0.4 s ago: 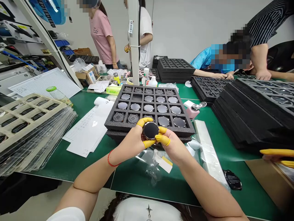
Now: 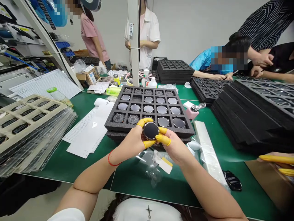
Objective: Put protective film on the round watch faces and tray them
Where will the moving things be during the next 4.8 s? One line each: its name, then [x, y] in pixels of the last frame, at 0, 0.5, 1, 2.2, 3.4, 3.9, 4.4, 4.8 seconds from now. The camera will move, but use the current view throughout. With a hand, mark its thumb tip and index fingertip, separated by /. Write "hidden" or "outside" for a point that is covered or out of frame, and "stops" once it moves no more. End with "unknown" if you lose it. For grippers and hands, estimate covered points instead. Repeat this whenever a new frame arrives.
round black watch face: [151, 131] [151, 131] [152, 131] [139, 98] [136, 99] stops
left hand: [158, 141]/[154, 122] [157, 141]/[154, 122] [158, 140]/[153, 122] [40, 168]/[32, 167] [147, 199]/[147, 169] [117, 185]/[129, 167] outside/[121, 204] [110, 218]/[123, 198]
right hand: [152, 137]/[150, 132] [152, 137]/[149, 132] [157, 130]/[156, 134] [139, 96]/[139, 95] [131, 122]/[124, 115] unknown

